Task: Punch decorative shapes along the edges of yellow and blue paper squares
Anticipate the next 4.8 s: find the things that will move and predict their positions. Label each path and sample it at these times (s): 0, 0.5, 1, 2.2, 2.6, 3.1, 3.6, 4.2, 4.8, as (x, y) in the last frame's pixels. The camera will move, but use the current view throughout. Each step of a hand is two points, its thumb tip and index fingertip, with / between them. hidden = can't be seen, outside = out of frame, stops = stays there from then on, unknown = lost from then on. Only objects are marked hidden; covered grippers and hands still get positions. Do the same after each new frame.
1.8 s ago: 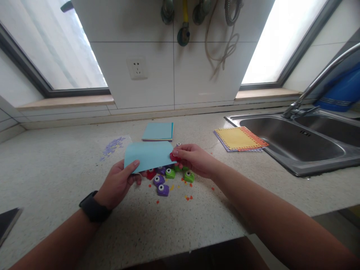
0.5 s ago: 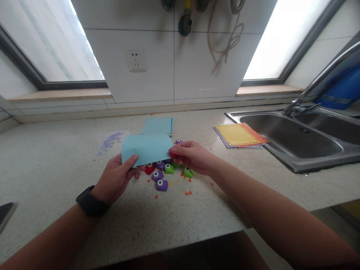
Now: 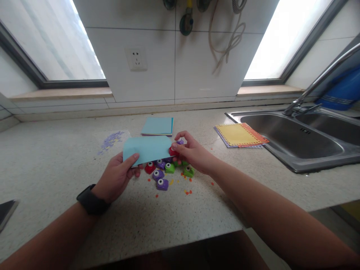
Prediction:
light blue paper square: (147, 149) (147, 149) (146, 147) (149, 148) (148, 144) (147, 141) (143, 135) (131, 169) (148, 185)
red craft punch: (174, 151) (172, 145) (171, 143) (175, 150) (174, 145) (174, 143) (175, 146) (176, 151) (178, 150)
left hand: (141, 155)/(139, 159) (141, 155)/(138, 156) (139, 154)/(136, 154) (141, 154)/(140, 157) (139, 153)/(138, 153) (140, 153)/(139, 152) (140, 153)/(138, 148) (135, 161)/(138, 153) (143, 169)/(146, 155)
right hand: (171, 144)/(176, 142) (171, 150)/(171, 144) (172, 147)/(168, 138) (173, 158)/(170, 145) (173, 155)/(169, 139) (174, 147)/(173, 138) (173, 149)/(172, 142) (178, 161)/(171, 150) (176, 161)/(172, 150)

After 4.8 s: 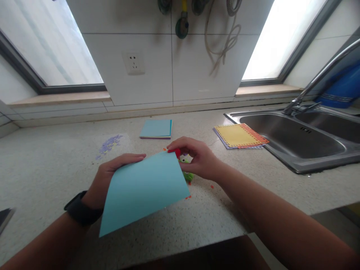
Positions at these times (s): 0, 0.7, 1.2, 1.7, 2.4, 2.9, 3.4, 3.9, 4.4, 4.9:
light blue paper square: (145, 191) (140, 160) (134, 159) (123, 170) (132, 139) (139, 142) (140, 145) (141, 147) stops
red craft punch: (175, 153) (180, 146) (179, 152) (178, 150) (179, 148) (177, 153) (176, 155) stops
left hand: (140, 173)/(143, 159) (134, 167)/(138, 149) (130, 162)/(135, 157) (123, 161)/(126, 157) (129, 155)/(136, 144) (137, 160)/(139, 157) (137, 161)/(138, 157) (138, 160)/(141, 156) stops
right hand: (173, 165)/(169, 154) (176, 157)/(174, 145) (178, 162)/(174, 149) (178, 160)/(173, 147) (176, 153)/(172, 148) (174, 149)/(175, 156) (173, 153)/(176, 159) stops

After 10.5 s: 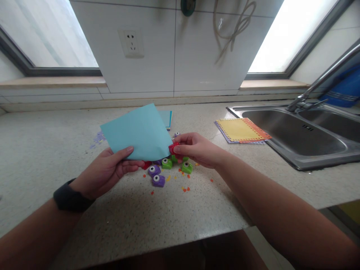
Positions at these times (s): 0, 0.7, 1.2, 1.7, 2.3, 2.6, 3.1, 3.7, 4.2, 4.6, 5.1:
light blue paper square: (138, 134) (138, 133) (138, 133) (138, 133) (138, 135) (139, 137) (139, 138) (139, 137) (137, 134) (132, 132) (125, 131)
red craft punch: (174, 149) (175, 149) (176, 148) (175, 148) (175, 149) (174, 148) (174, 148) (176, 146) (181, 140) (187, 137) (190, 134)
left hand: (135, 150)/(140, 147) (136, 150)/(141, 148) (135, 151)/(140, 147) (136, 150)/(140, 147) (137, 151)/(139, 148) (137, 151)/(138, 147) (136, 151)/(138, 149) (133, 149)/(136, 146) (131, 148)/(133, 146) (129, 147)/(123, 158) (126, 143)/(127, 138)
right hand: (170, 151)/(173, 153) (168, 152)/(172, 152) (169, 153)/(174, 150) (169, 151)/(172, 151) (170, 151)/(173, 152) (169, 147)/(173, 152) (168, 149)/(175, 152) (171, 144)/(173, 150) (179, 134)/(179, 142) (181, 136)/(184, 141) (187, 132)/(187, 137)

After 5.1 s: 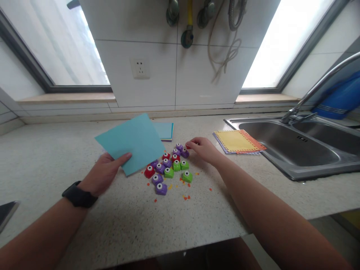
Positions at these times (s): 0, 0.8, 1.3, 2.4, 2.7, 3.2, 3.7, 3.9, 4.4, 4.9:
light blue paper square: (133, 143) (145, 160) (144, 161) (137, 151) (136, 150) (138, 151) (139, 152) (139, 152) (150, 155) (153, 144)
red craft punch: (190, 145) (191, 156) (191, 162) (161, 211) stops
purple craft punch: (161, 188) (161, 188) (161, 188) (161, 188) (150, 177) stops
left hand: (134, 154)/(134, 149) (135, 164)/(136, 152) (135, 164)/(137, 154) (130, 156)/(130, 147) (129, 155)/(130, 147) (130, 156)/(130, 147) (131, 157)/(132, 148) (131, 155)/(132, 147) (134, 154)/(137, 149) (149, 165)/(142, 179)
right hand: (187, 143)/(187, 148) (190, 157)/(191, 158) (191, 165)/(190, 162) (160, 212)/(159, 203) (157, 195)/(150, 190) (195, 144)/(194, 145) (192, 148)/(189, 148) (188, 148)/(184, 148) (170, 152)/(174, 157) (168, 154)/(171, 153)

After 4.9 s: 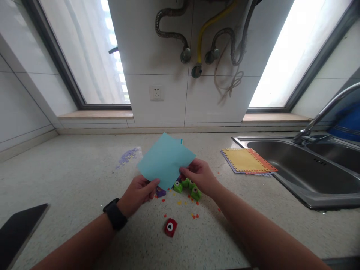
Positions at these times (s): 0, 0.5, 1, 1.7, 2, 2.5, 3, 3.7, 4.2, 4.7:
light blue paper square: (166, 160) (159, 160) (156, 167) (148, 161) (148, 160) (148, 160) (148, 160) (148, 160) (146, 167) (136, 179)
purple craft punch: (192, 170) (192, 170) (192, 170) (192, 170) (192, 170) (193, 169) (194, 168) (195, 166) (193, 154) (199, 162)
left hand: (161, 180)/(154, 193) (162, 183)/(156, 194) (160, 189)/(160, 201) (159, 182)/(154, 195) (158, 181)/(149, 196) (159, 180)/(148, 197) (159, 180)/(148, 196) (158, 178)/(147, 196) (160, 188)/(157, 202) (159, 193)/(158, 195)
right hand: (179, 171)/(181, 170) (179, 171)/(182, 171) (179, 173)/(183, 174) (193, 177)/(202, 180) (196, 167)/(195, 167) (193, 172)/(192, 168) (191, 169)/(188, 164) (188, 166)/(188, 163) (197, 156)/(198, 152) (196, 174)/(202, 158)

